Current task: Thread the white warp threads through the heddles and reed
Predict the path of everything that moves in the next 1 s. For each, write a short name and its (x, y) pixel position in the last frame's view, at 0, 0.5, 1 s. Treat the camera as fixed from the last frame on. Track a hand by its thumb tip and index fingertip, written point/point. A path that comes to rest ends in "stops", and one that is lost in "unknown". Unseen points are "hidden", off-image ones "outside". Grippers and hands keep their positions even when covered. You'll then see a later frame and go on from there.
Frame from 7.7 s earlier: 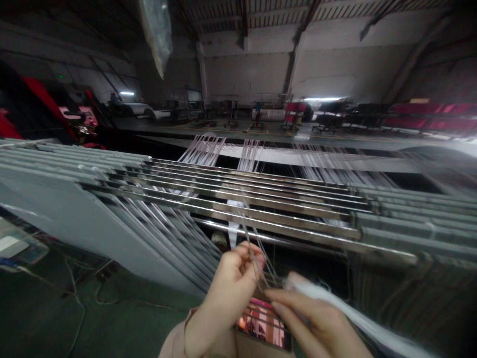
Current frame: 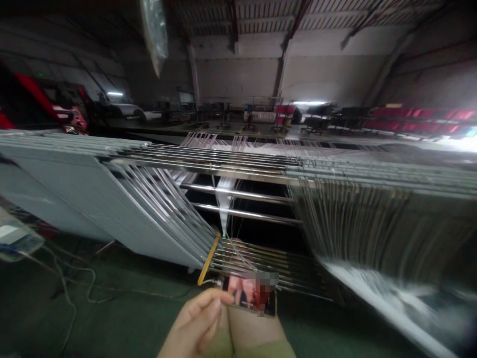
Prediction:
bundle of white warp threads: (365, 288) (342, 294) (314, 300)
left hand: (218, 297)/(231, 301) (233, 345)/(246, 344) (214, 297)/(209, 261)

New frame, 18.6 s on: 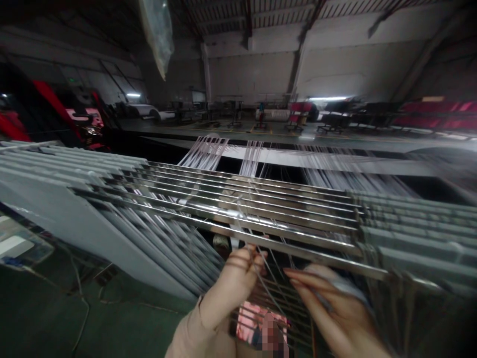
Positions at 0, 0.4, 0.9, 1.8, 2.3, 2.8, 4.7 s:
bundle of white warp threads: (350, 289) (316, 286) (326, 310) (342, 283) (339, 281) (336, 279) (333, 303)
left hand: (255, 258)/(262, 257) (251, 296)/(244, 272) (241, 301)/(245, 284) (249, 264)/(255, 254) (256, 260)/(259, 258) (250, 262)/(258, 263) (262, 287)/(273, 288)
right hand: (298, 288)/(284, 277) (292, 280)/(287, 278) (317, 281)/(307, 278) (292, 266)/(287, 255) unknown

